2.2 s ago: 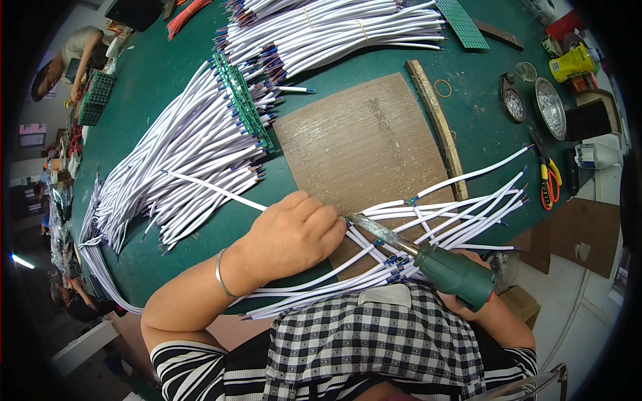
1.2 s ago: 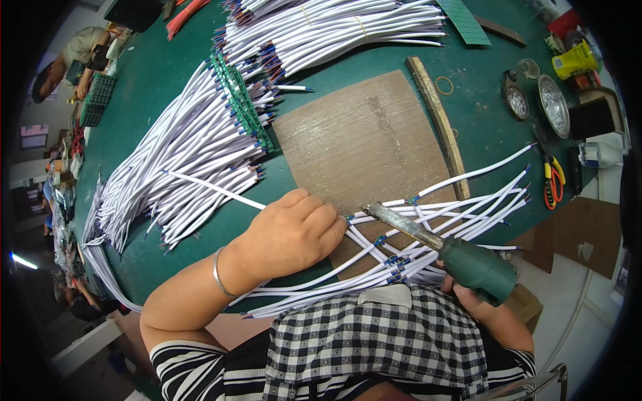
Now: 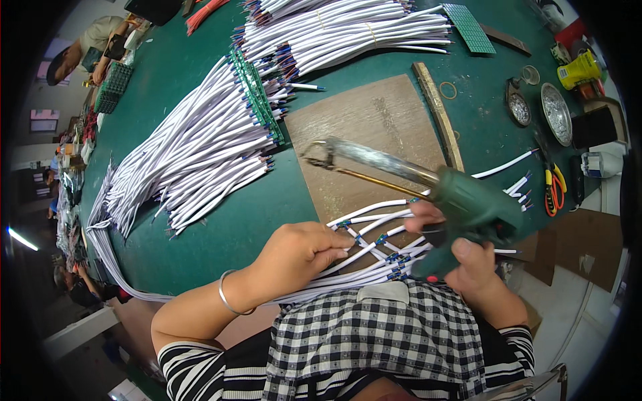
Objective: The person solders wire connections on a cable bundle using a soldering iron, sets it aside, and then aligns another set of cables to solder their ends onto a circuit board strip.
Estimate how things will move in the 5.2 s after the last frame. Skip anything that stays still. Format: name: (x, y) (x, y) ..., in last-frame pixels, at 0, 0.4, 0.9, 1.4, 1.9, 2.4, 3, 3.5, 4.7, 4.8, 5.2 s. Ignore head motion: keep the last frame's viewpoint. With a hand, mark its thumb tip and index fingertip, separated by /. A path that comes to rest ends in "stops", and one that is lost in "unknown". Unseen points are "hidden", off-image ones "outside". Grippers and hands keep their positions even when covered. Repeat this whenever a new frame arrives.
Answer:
green soldering gun: (456, 200) (404, 184) (439, 180) (428, 179) (482, 252) (451, 270) (447, 272) (446, 275) (478, 255) (481, 250) (453, 200)
white cable bundle with small connectors: (389, 256) (364, 252) (379, 238) (376, 239) (394, 247) (395, 248) (394, 249) (394, 250) (394, 246) (394, 246) (384, 248)
left hand: (341, 255)/(350, 242) (328, 238)/(335, 221) (353, 213)/(353, 210) (341, 221)/(355, 210) (339, 222)/(359, 208) (341, 222)/(358, 211) (344, 223)/(358, 212) (344, 222)/(358, 212) (340, 226)/(358, 213) (339, 226)/(358, 215) (340, 229)/(341, 216)
right hand: (456, 244)/(429, 187) (408, 230)/(388, 180) (433, 223)/(414, 163) (422, 224)/(405, 169) (450, 277)/(446, 249) (441, 293)/(437, 276) (437, 293)/(441, 267) (431, 299)/(443, 268) (454, 279)/(450, 259) (451, 279)/(448, 250) (443, 247)/(431, 186)

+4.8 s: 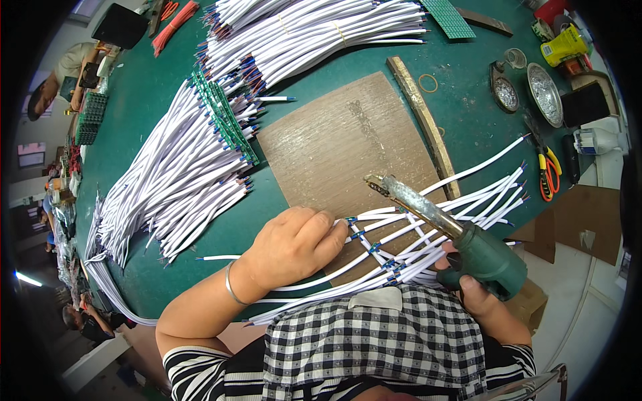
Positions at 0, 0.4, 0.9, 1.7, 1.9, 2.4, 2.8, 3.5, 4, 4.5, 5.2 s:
green soldering gun: (478, 250) (442, 206) (490, 188) (439, 169) (425, 170) (437, 169) (461, 267) (452, 263) (456, 262) (605, 160) (548, 113)
white cable bundle with small connectors: (385, 256) (376, 258) (387, 256) (370, 249) (363, 251) (366, 251) (384, 256) stops
left hand: (327, 241)/(344, 228) (328, 243)/(328, 230) (357, 211)/(356, 202) (361, 211)/(360, 206) (351, 218)/(347, 214) (340, 234)/(353, 215) (343, 236)/(356, 215) (344, 237)/(357, 215) (345, 237)/(357, 216) (341, 232)/(354, 214) (342, 228)/(354, 217)
right hand: (448, 283)/(443, 253) (436, 258)/(418, 191) (485, 226)/(468, 162) (438, 217)/(410, 151) (421, 218)/(398, 156) (433, 214)/(412, 157) (450, 286)/(451, 263) (445, 291)/(445, 264) (447, 293)/(453, 257) (605, 183)/(591, 148) (559, 129)/(544, 136)

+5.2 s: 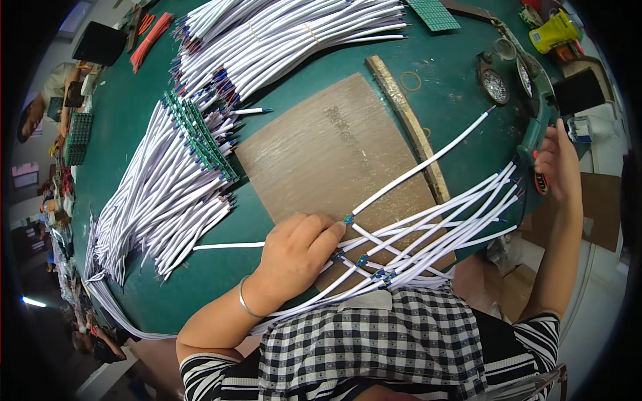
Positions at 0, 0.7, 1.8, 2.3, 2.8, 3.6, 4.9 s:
white cable bundle with small connectors: (373, 263) (374, 275) (365, 261) (528, 205) (86, 344) (124, 354) (101, 295)
left hand: (329, 239)/(339, 228) (328, 283)/(313, 252) (330, 299)/(340, 280) unknown
right hand: (552, 121)/(537, 127) (432, 253)/(402, 222) (391, 272)/(383, 264) unknown

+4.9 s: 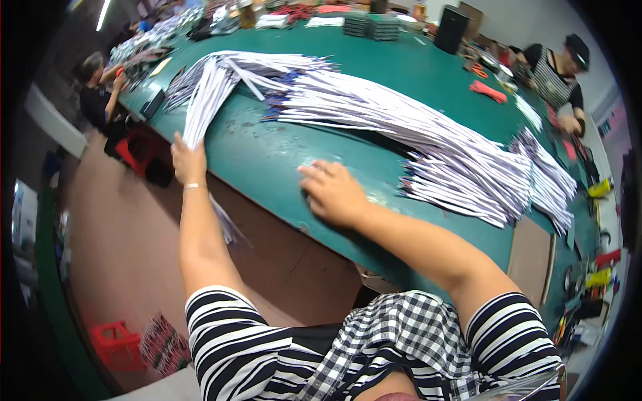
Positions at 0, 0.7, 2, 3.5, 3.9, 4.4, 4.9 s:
white cables on green circuit strip: hidden (493, 155) (488, 174) (535, 257) (547, 258) stops
left hand: (200, 137)/(174, 130) (284, 128)/(279, 117) (345, 126)/(381, 103) (495, 333)/(514, 316) (484, 232)/(496, 214) (481, 236)/(492, 228) (495, 255)/(508, 255)
right hand: (314, 199)/(306, 185) (506, 282)/(508, 274) (578, 201)/(574, 198) (491, 332)/(510, 309) (547, 323)/(559, 313) (566, 312)/(562, 313) (571, 300)/(569, 302)

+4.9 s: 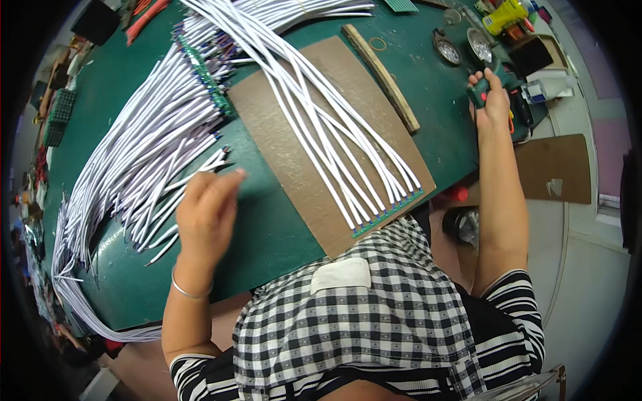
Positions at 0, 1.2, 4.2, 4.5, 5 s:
green soldering gun: (492, 76) (455, 271) (433, 270) (431, 270) (456, 264)
short white cable: (185, 186) (271, 259) (276, 255) stops
left hand: (234, 190)/(242, 175) (339, 247)/(342, 242) (341, 237)/(341, 238) stops
right hand: (484, 69)/(483, 73) (436, 279)/(430, 269) (414, 274)/(418, 265) (411, 274)/(418, 265) (444, 284)/(448, 258)

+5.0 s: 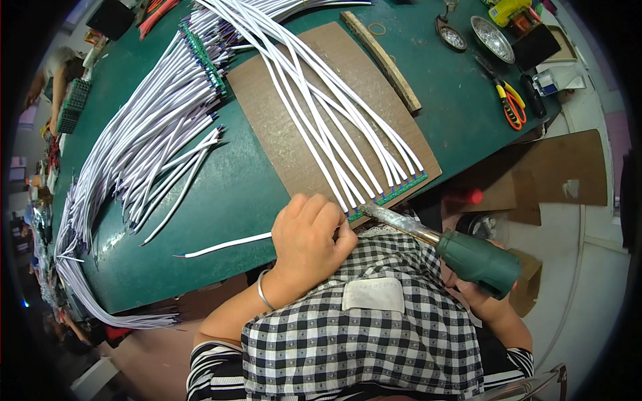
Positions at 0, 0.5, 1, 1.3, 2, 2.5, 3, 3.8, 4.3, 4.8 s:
green soldering gun: (462, 254) (449, 249) (442, 246) (504, 238) (480, 221) (483, 220) (482, 247) (460, 263) (446, 264) (441, 263)
short white cable: (259, 237) (256, 237) (258, 237) (252, 239) (236, 247) stops
short white cable: hidden hidden hidden hidden (190, 158) (174, 190) (241, 199) (262, 218) (268, 225) (269, 225)
left hand: (339, 224)/(335, 227) (340, 225)/(336, 226) (336, 228)/(336, 225) (331, 238)/(346, 226) (204, 150)/(190, 138) (223, 160)/(231, 141) (320, 211)/(335, 194) (340, 227)/(345, 215) (340, 223)/(341, 224) (342, 221)/(342, 221)
right hand: (450, 284)/(455, 254) (448, 280)/(450, 248) (444, 277)/(451, 244) (492, 268)/(477, 229) (468, 245)/(454, 221) (466, 245)/(455, 219) (467, 269)/(448, 241) (442, 284)/(447, 257) (428, 287)/(437, 259) (424, 281)/(431, 259)

